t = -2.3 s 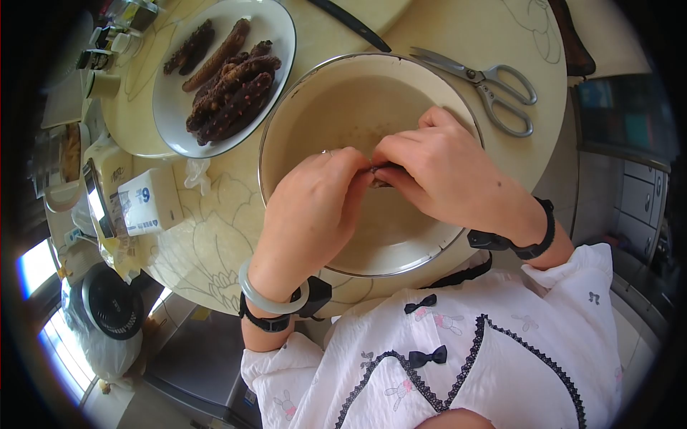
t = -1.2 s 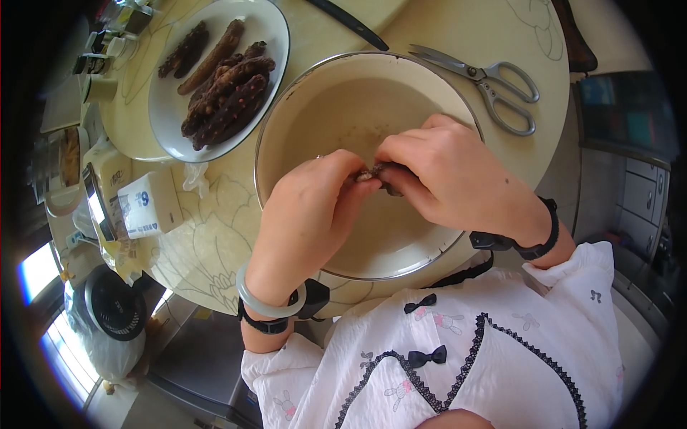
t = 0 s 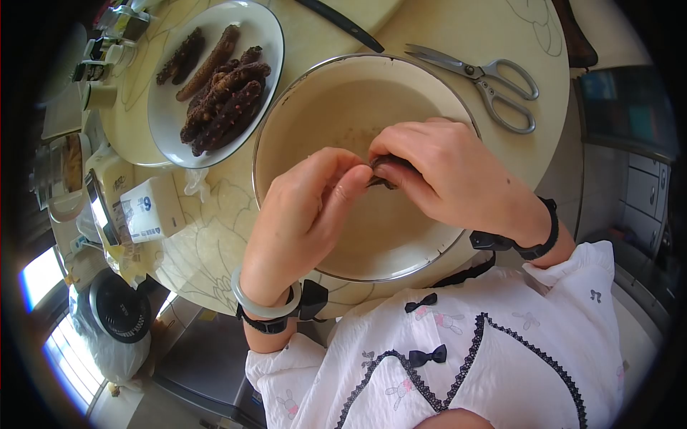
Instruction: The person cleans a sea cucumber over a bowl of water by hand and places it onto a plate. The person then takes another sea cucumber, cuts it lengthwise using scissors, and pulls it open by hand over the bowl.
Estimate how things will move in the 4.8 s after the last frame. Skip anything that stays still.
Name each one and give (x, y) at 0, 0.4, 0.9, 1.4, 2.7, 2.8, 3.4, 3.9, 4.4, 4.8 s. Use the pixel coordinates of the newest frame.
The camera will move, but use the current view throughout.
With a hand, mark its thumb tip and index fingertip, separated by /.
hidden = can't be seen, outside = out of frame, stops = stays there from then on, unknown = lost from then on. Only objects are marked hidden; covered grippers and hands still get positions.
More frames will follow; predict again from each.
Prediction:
dark brown sea cucumber: (384, 172) (376, 173) (368, 187) (373, 174) (361, 172) (361, 172) (373, 183) (370, 180) (386, 174) (381, 169)
left hand: (355, 170)/(354, 166) (350, 169)/(354, 166) (350, 169)/(356, 176) (347, 165)/(344, 171) (349, 168)/(349, 178) (349, 168)/(349, 178) (353, 171)/(351, 177) (349, 178)/(353, 175) (350, 176)/(351, 172) (370, 191)/(353, 171)
right hand: (383, 167)/(387, 158) (384, 171)/(379, 158) (392, 182)/(376, 179) (400, 143)/(397, 141) (386, 189)/(381, 183) (382, 189)/(380, 186) (401, 144)/(401, 134) (387, 183)/(374, 160) (387, 170)/(385, 150) (384, 166)/(385, 148)

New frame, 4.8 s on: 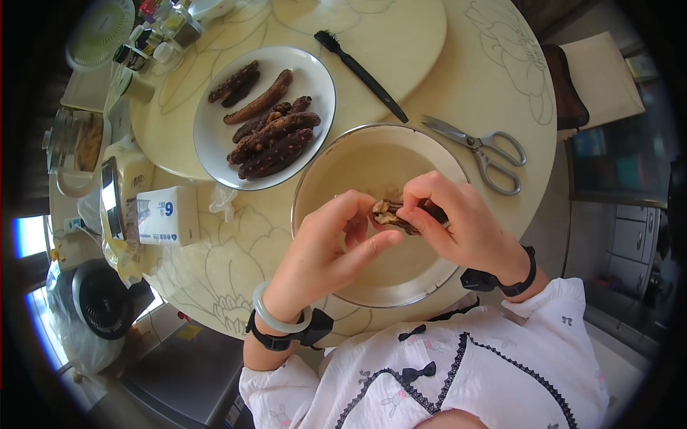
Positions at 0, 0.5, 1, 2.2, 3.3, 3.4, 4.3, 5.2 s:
dark brown sea cucumber: (400, 216) (402, 220) (402, 224) (406, 217) (397, 221) (398, 221) (404, 248) (385, 227)
left hand: (389, 232)/(376, 216) (383, 229)/(375, 214) (379, 230)/(375, 215) (383, 221)/(380, 213) (391, 230)/(389, 212) (393, 228)/(390, 215) (385, 260)/(394, 243) (382, 240)/(379, 222)
right hand: (403, 214)/(407, 201) (403, 213)/(407, 204) (401, 209)/(410, 196) (394, 207)/(404, 193) (415, 204)/(415, 197) (414, 202)/(417, 198) (403, 220)/(411, 217) (408, 224)/(411, 220)

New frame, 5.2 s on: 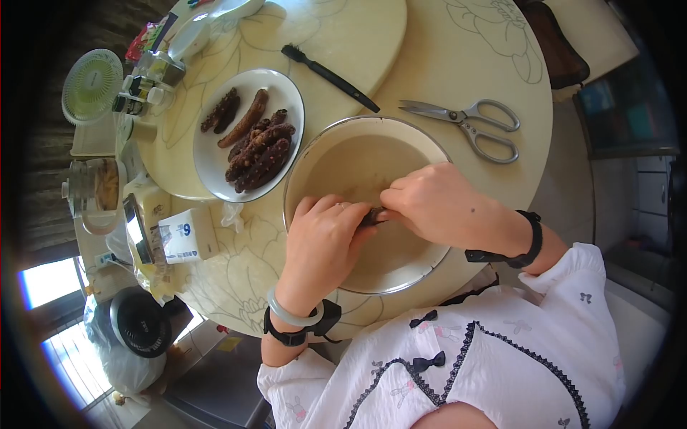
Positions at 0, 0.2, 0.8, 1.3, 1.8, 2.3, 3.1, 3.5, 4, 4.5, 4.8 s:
dark brown sea cucumber: (374, 216) (374, 222) (382, 219) (382, 220) (380, 221) (386, 211) (386, 214) (372, 231) (219, 166) (207, 107) (207, 110)
left hand: (372, 228)/(366, 212) (367, 227)/(365, 218) (365, 223)/(365, 216) (366, 230)/(361, 222) (364, 225)/(366, 216) (351, 214)/(355, 202) (353, 217)/(355, 201) (351, 233)/(352, 219) (238, 175)/(229, 156) (217, 109)/(209, 103) (229, 118)/(218, 111)
right hand: (396, 209)/(400, 205) (396, 213)/(406, 209) (403, 217)/(399, 209) (407, 209)/(405, 209) (405, 207)/(402, 205) (384, 204)/(388, 194) (392, 199)/(388, 190) (407, 200)/(390, 184) (410, 209)/(401, 195) (414, 218)/(405, 204) (411, 218)/(400, 204)

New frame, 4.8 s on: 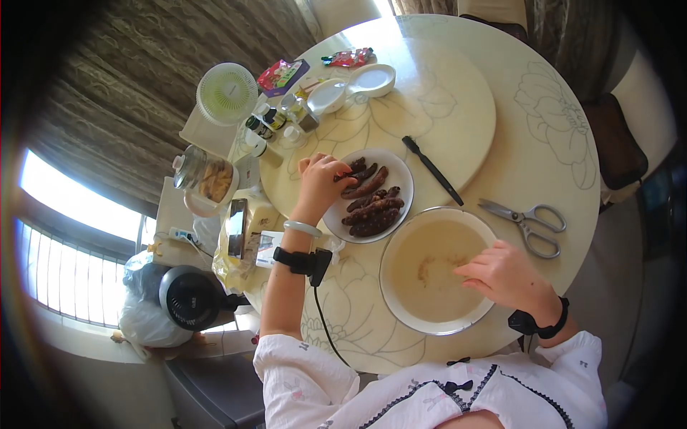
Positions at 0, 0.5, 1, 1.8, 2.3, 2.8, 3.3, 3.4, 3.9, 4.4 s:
long light brown sea cucumber: (369, 186) (369, 186) (374, 180) (363, 230) (421, 265) (427, 271) (425, 273) (426, 275) (433, 282) (435, 293)
gray-handled scissors: (517, 218) (517, 218) (517, 218) (517, 218) (518, 217) (527, 214) (530, 257) (516, 281) (502, 311) (494, 309)
left hand: (353, 178)/(347, 170) (358, 180)/(357, 174) (371, 188)/(364, 182) (347, 234)/(362, 208) (429, 283)/(424, 258) (430, 283)/(435, 258) (426, 283)/(437, 260) (428, 286)/(439, 262) (437, 295)/(443, 271) (438, 304)/(448, 282)
right hand: (466, 284)/(461, 272) (458, 293)/(460, 286) (478, 282)/(482, 278) (537, 230)/(538, 217) (542, 239)/(539, 211) (542, 241)/(543, 208) (525, 291)/(505, 266) (504, 316)/(489, 284) (509, 340)/(495, 314) (506, 339)/(503, 312)

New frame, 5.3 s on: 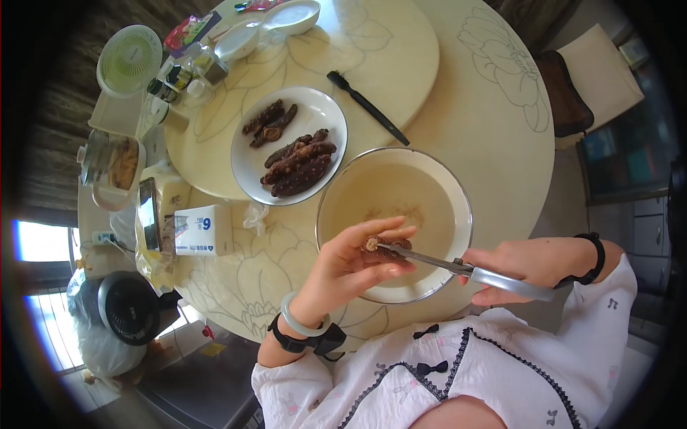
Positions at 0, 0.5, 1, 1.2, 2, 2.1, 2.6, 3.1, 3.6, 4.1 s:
long light brown sea cucumber: (388, 248) (391, 254) (388, 255) (392, 259) (394, 256) (393, 255) (396, 260) (395, 262) (395, 260) (391, 248)
gray-handled scissors: (462, 268) (464, 269) (479, 265) (470, 269) (460, 274) (458, 271) (456, 276) (455, 276) (457, 276) (470, 273)
left hand: (398, 257)/(404, 230) (390, 264)/(399, 236) (388, 273)/(395, 237) (391, 277)/(398, 242) (387, 271)/(400, 237) (387, 268)/(401, 236) (394, 273)/(410, 240) (396, 270)/(408, 245) (395, 270)/(409, 245) (382, 261)/(404, 231)
right hand: (474, 302)/(469, 280) (480, 300)/(483, 274) (501, 296)/(496, 267) (494, 300)/(491, 274) (480, 307)/(471, 283) (477, 305)/(470, 282) (470, 305)/(469, 277) (465, 303)/(468, 278) (468, 303)/(475, 284) (486, 301)/(491, 285)

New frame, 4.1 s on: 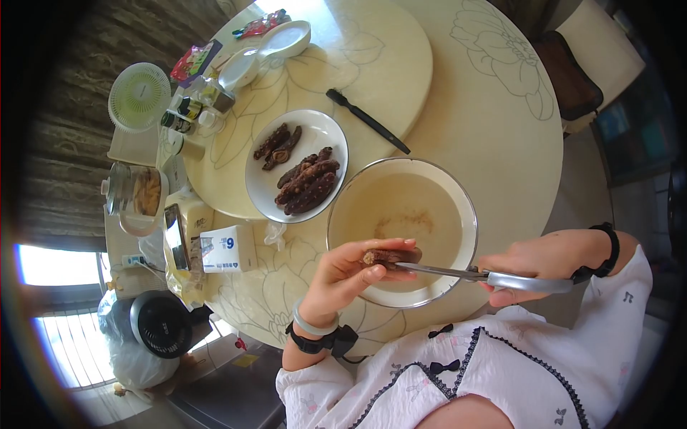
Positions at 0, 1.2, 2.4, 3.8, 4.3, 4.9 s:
long light brown sea cucumber: (392, 256) (373, 230) (373, 239) (365, 247) (364, 246) (367, 241)
gray-handled scissors: (473, 275) (468, 276) (468, 280) (457, 279) (457, 280) (463, 279)
left hand: (383, 268)/(404, 239) (378, 245)/(377, 199) (403, 269)/(398, 233) (404, 269)/(390, 238) (402, 270)/(390, 235) (394, 265)/(387, 232)
right hand: (487, 302)/(497, 285) (497, 312)/(470, 303) (497, 304)/(475, 282) (471, 303)/(465, 282) (470, 304)/(468, 288) (488, 309)/(476, 292)

